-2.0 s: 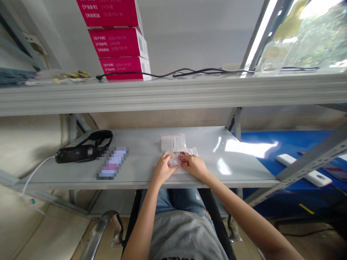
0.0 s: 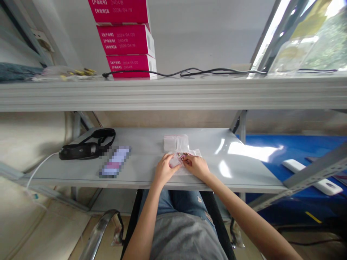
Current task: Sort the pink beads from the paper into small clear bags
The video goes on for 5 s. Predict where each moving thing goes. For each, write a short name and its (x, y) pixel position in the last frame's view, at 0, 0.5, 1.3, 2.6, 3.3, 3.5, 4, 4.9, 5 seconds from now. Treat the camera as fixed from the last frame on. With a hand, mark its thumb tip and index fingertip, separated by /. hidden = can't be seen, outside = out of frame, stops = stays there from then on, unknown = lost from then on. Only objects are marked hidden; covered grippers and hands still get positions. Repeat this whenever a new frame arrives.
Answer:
right hand: (185, 163)/(184, 161) (185, 162)/(184, 161) (185, 159)/(184, 159) (187, 157)/(186, 157) (189, 162)/(190, 162) (189, 163)/(189, 163) (189, 163)/(189, 162) (182, 159)/(183, 163) (180, 158)/(182, 164)

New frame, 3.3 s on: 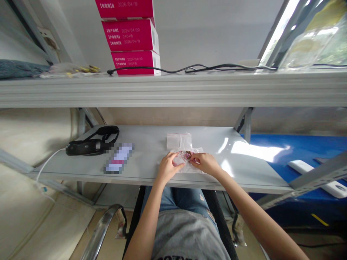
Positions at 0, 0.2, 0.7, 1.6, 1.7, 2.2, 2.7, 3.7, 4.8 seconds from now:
small clear zip bag: (179, 160) (179, 159) (179, 159) (179, 160) (179, 159) (185, 153) (186, 153) (186, 156) (186, 161)
left hand: (184, 164)/(180, 154) (184, 164)/(180, 154) (184, 164)/(180, 154) (184, 164)/(181, 154) (184, 163)/(180, 153) (180, 148)/(180, 149) (183, 149)/(181, 151) (182, 149)/(182, 153) (188, 153)/(185, 153)
right hand: (192, 161)/(193, 161) (192, 161)/(192, 161) (192, 161)/(192, 160) (185, 157)/(186, 161) (184, 156)/(185, 162) (192, 148)/(190, 148) (193, 148)/(190, 142) (194, 147)/(192, 153) (191, 153)/(189, 157)

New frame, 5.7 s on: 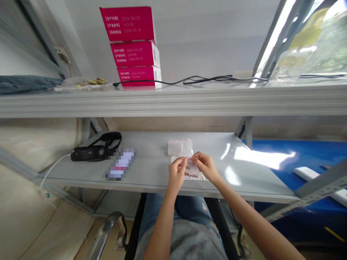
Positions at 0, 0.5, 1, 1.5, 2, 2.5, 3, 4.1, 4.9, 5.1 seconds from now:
small clear zip bag: (189, 168) (181, 165) (159, 164) stops
small clear zip bag: hidden hidden (181, 146) (181, 146) (182, 146) (185, 143) (186, 152) (186, 163) (187, 166) (186, 167)
left hand: (187, 159)/(189, 159) (172, 157)/(176, 162) (152, 153)/(149, 151) (185, 154)/(186, 154) (187, 154)/(187, 156) (177, 142)/(177, 143) (177, 151)/(176, 150) (189, 171)/(187, 160) (191, 174)/(187, 162) (190, 174)/(187, 163)
right hand: (192, 158)/(192, 162) (191, 161)/(186, 159) (202, 152)/(201, 153) (205, 152)/(203, 151) (204, 153)/(202, 151) (203, 152)/(202, 149) (196, 156)/(196, 158) (204, 162)/(203, 163) (194, 163)/(193, 163) (204, 160)/(204, 160)

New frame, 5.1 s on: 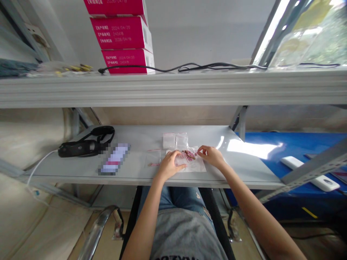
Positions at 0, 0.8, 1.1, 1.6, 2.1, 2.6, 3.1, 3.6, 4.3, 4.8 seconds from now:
right hand: (199, 153)/(199, 152) (196, 155)/(198, 155) (196, 154)/(198, 155) (193, 155)/(193, 157) (197, 152)/(196, 150) (198, 153)/(197, 153) (185, 157)/(184, 159) (192, 158)/(195, 159) (189, 157)/(189, 160) (192, 159)/(193, 161)

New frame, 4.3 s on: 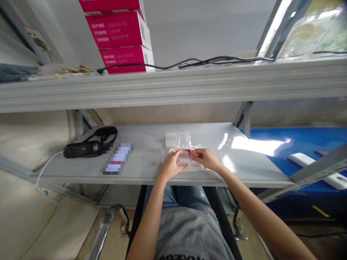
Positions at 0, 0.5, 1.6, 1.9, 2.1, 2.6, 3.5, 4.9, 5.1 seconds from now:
left hand: (187, 165)/(184, 150) (186, 166)/(184, 150) (186, 165)/(184, 150) (186, 165)/(184, 150) (186, 165)/(184, 150) (186, 165)/(184, 149) (182, 149)/(182, 153) (180, 152)/(180, 153) (178, 152)/(179, 156)
right hand: (192, 156)/(192, 159) (195, 158)/(196, 160) (194, 154)/(194, 155) (193, 155)/(194, 155) (194, 155)/(193, 155) (190, 153)/(191, 159) (197, 147)/(195, 144) (192, 149)/(190, 154) (191, 150)/(189, 155)

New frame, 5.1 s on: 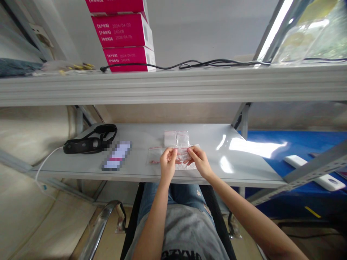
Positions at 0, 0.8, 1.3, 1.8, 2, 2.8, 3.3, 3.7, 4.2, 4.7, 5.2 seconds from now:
small clear zip bag: (183, 157) (184, 158) (185, 158) (185, 159) (185, 159) (162, 152) (155, 153) stops
left hand: (177, 150)/(177, 154) (184, 152)/(183, 153) (183, 152)/(184, 153) (184, 153)/(184, 155) (185, 154)/(184, 154) (158, 146)/(160, 148) (152, 147)/(152, 149) (164, 146)/(165, 142) (170, 146)/(173, 144) (178, 147)/(182, 146) (183, 146)/(182, 146)
right hand: (189, 149)/(187, 154) (186, 152)/(184, 154) (187, 152)/(185, 156) (187, 154)/(185, 156) (187, 155)/(186, 156) (197, 144)/(193, 145) stops

